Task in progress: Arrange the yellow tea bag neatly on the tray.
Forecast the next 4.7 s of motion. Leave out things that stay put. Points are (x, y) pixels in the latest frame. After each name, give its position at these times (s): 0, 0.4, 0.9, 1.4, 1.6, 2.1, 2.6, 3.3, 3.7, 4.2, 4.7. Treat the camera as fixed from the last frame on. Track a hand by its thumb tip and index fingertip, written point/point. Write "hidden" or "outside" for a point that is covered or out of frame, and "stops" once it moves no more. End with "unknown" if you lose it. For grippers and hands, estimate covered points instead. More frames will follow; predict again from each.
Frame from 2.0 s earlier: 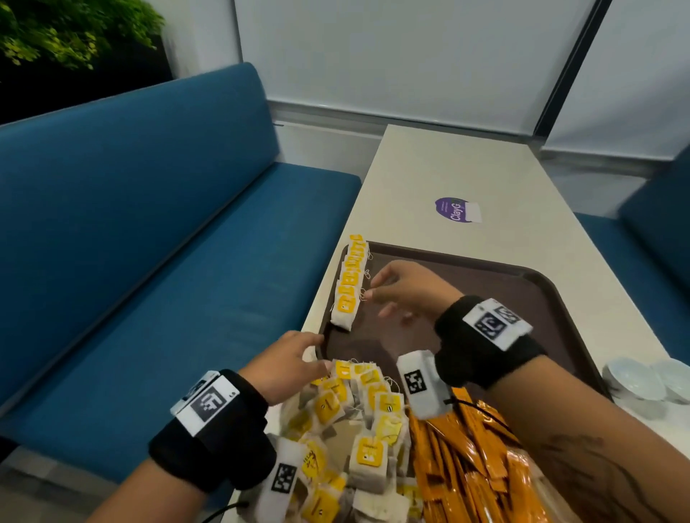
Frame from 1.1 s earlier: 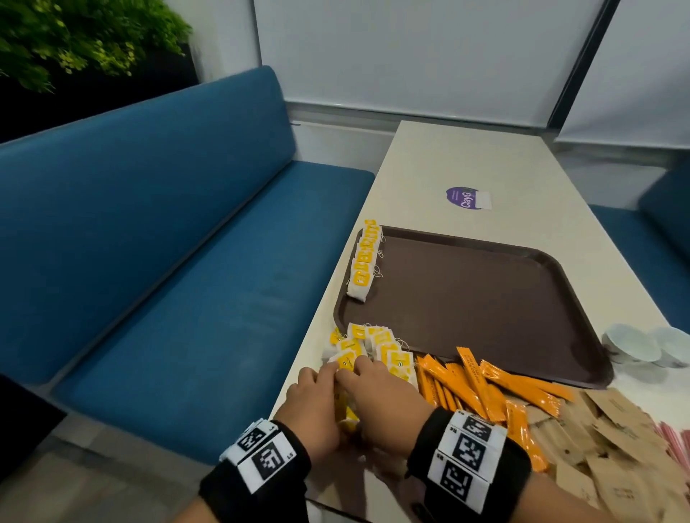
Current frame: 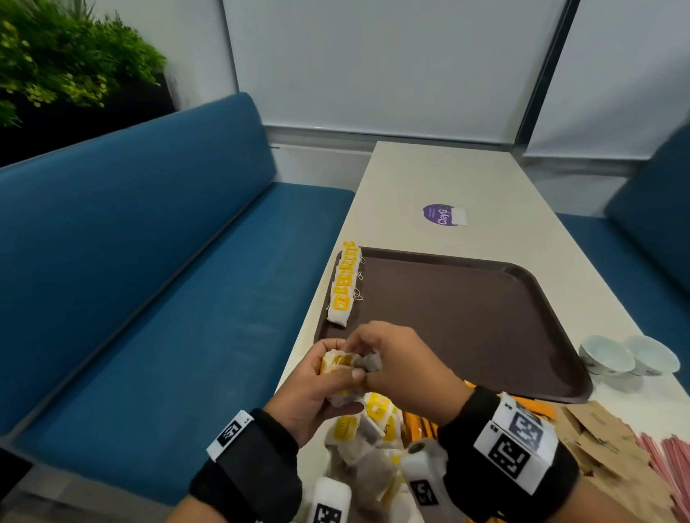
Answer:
bunch of yellow tea bags: (343, 374) (350, 361) (355, 366) (345, 367) (337, 370) (296, 364) (295, 359) (305, 357) (317, 344) (353, 363) (364, 368)
yellow tea bag: hidden hidden hidden (387, 351) (374, 347) (350, 305) (341, 313) (340, 308) stops
left hand: (370, 384)/(359, 353) (364, 346)/(366, 338) (381, 357)/(379, 342) (364, 353)/(363, 346) (358, 357)/(355, 347) (314, 349)/(312, 341) (310, 345)/(310, 337) (320, 343)/(320, 336) (331, 333)/(333, 317) (372, 353)/(370, 336) (385, 374)/(372, 349)
right hand: (350, 372)/(336, 343) (365, 319)/(358, 309) (364, 351)/(348, 309) (373, 353)/(374, 317) (372, 360)/(366, 332) (355, 305)/(353, 302) (335, 317)/(342, 313) (333, 306)/(348, 301) (340, 303)/(347, 292) (373, 364)/(376, 341) (394, 359)/(397, 352)

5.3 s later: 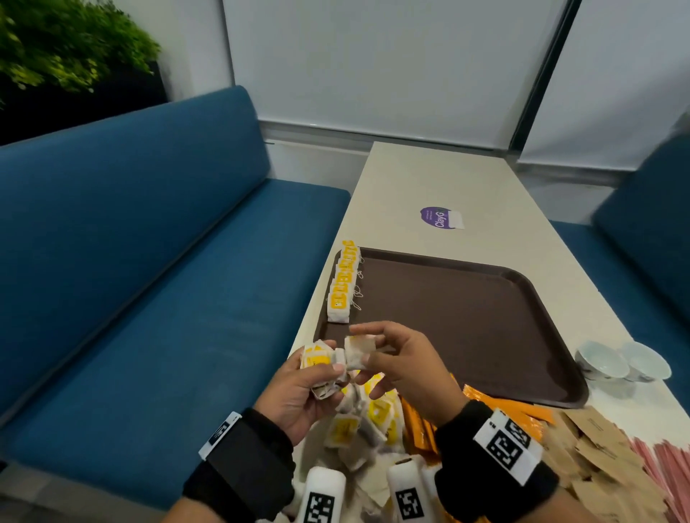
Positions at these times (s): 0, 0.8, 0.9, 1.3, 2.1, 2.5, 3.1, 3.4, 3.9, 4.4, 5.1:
bunch of yellow tea bags: (321, 368) (291, 355) (290, 355) (304, 349) (332, 371) (301, 359) (290, 356) (301, 357) (333, 373) (338, 377) (302, 362)
yellow tea bag: (359, 350) (340, 318) (338, 315) (335, 311) (338, 314) hidden hidden hidden hidden hidden hidden
yellow tea bag: hidden hidden hidden hidden (347, 369) (345, 305) (336, 319) (336, 318) (336, 315) (336, 315) hidden
yellow tea bag: hidden hidden hidden hidden hidden hidden hidden hidden (336, 355) (346, 358) (335, 328)
left hand: (345, 366)/(340, 344) (311, 353)/(309, 332) (311, 353)/(309, 332) (325, 351)/(322, 329) (347, 348)/(351, 351) (315, 340)/(315, 343) (304, 341)/(306, 338) (309, 332)/(317, 341) (326, 327)/(354, 342) (334, 334)/(359, 349) (315, 342)/(323, 344)
right hand: (363, 358)/(348, 331) (341, 310)/(350, 308) (337, 304)/(350, 304) (328, 299)/(339, 292) (353, 377)/(350, 362) (354, 310)/(357, 308) (347, 316)/(346, 324) (344, 315)/(349, 319) (326, 368)/(325, 347) (349, 358)/(359, 353) (343, 322)/(345, 319)

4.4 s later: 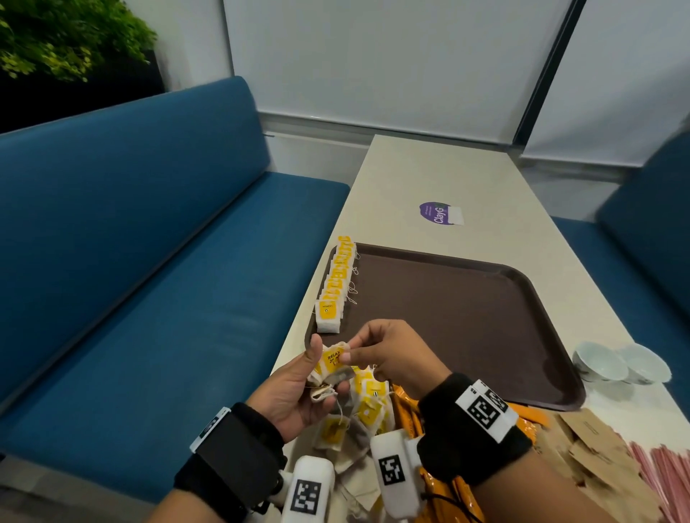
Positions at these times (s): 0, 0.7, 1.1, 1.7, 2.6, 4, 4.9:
bunch of yellow tea bags: (327, 377) (291, 362) (287, 363) (310, 373) (298, 360) (280, 362) (321, 379)
yellow tea bag: (335, 358) (327, 326) (327, 323) (319, 319) (319, 319) hidden hidden
yellow tea bag: hidden hidden (288, 353) (317, 355) (336, 306) (330, 318) (329, 319)
left hand: (323, 334)/(350, 349) (304, 341)/(313, 343) (293, 354)/(306, 344) (317, 329)/(340, 346) (307, 337)/(315, 341) (287, 337)/(298, 340) (323, 333)/(356, 354)
right hand: (339, 358)/(349, 353) (336, 320)/(338, 317) (331, 317)/(336, 324) (319, 355)/(314, 333) (340, 299)/(348, 300) (335, 315)/(337, 312) (336, 358)/(345, 353)

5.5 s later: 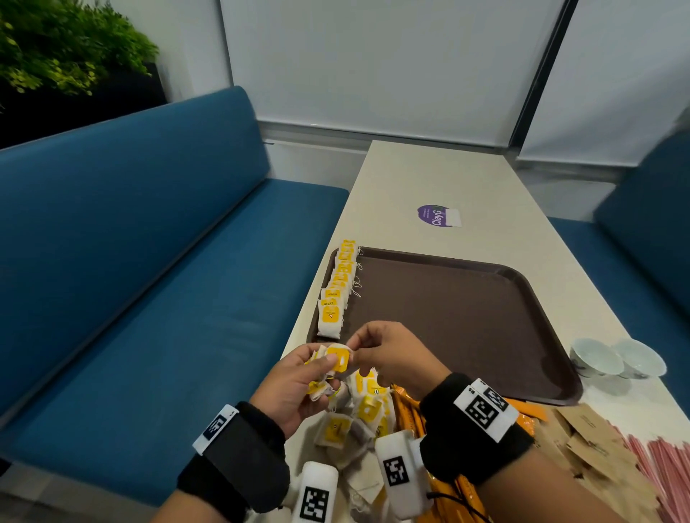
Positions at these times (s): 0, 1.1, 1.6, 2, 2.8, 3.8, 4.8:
bunch of yellow tea bags: (319, 377) (285, 373) (298, 366) hidden hidden hidden hidden
yellow tea bag: (337, 358) (330, 328) (325, 325) (323, 316) hidden hidden hidden
yellow tea bag: hidden (291, 361) (308, 351) (341, 343) (326, 338) stops
yellow tea bag: hidden hidden hidden hidden (279, 380) (366, 358) (375, 247)
left hand: (339, 355)/(342, 350) (290, 357)/(307, 349) (311, 351)/(310, 327) (341, 352)/(339, 320) (292, 359)/(292, 348) (368, 340)/(375, 349) (317, 306)/(315, 285)
right hand: (344, 359)/(345, 353) (331, 323)/(335, 322) (341, 311)/(345, 306) (339, 343)/(348, 349) (330, 333)/(332, 329) (362, 349)/(372, 352) (381, 252)/(375, 253)

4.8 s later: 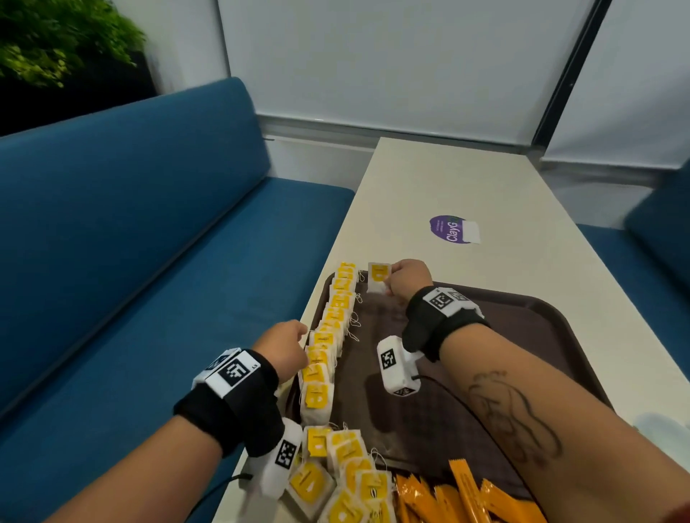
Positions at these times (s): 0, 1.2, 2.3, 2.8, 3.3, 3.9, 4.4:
left hand: (303, 354)/(304, 324) (315, 366)/(322, 345) (306, 457)/(293, 393) outside/(320, 509) outside outside/(354, 470) outside/(378, 487)
right hand: (386, 281)/(378, 283) (311, 287)/(324, 299) (340, 379)/(347, 358) outside outside outside/(350, 498) outside/(355, 503)

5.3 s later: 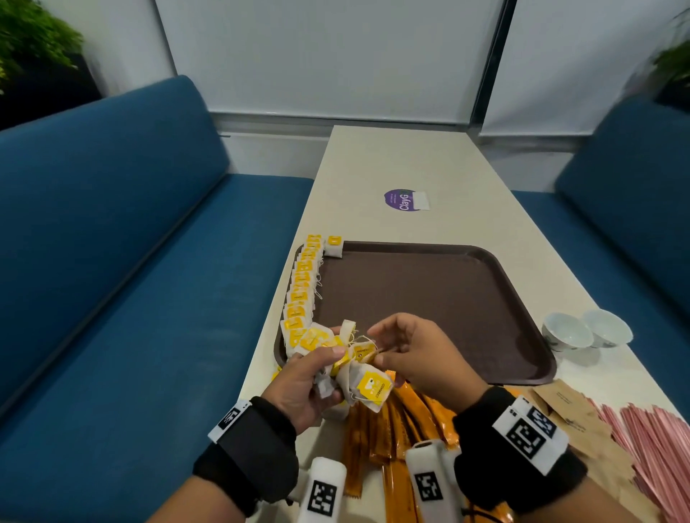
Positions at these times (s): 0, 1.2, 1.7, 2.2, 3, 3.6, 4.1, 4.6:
bunch of yellow tea bags: (343, 364) (322, 371) (316, 357) (308, 359) (312, 346) (289, 349) (294, 353) (292, 356)
yellow tea bag: (363, 352) (365, 298) (337, 248) (333, 246) (331, 244) (331, 244) (331, 244) hidden
yellow tea bag: hidden hidden hidden hidden (346, 324) (348, 267) (337, 259) (331, 252)
left hand: (351, 354)/(347, 342) (318, 362)/(334, 338) (308, 356)/(328, 323) (308, 349)/(317, 322) (312, 320)/(322, 324) (289, 324)/(315, 327) (293, 329)/(321, 330) (291, 332)/(318, 333)
right hand: (375, 359)/(368, 338) (367, 303)/(371, 292) (341, 245)/(336, 247) (340, 254)/(342, 241) (337, 336)/(345, 338) (354, 260)/(353, 265) (339, 253)/(337, 252) (341, 251)/(343, 244)

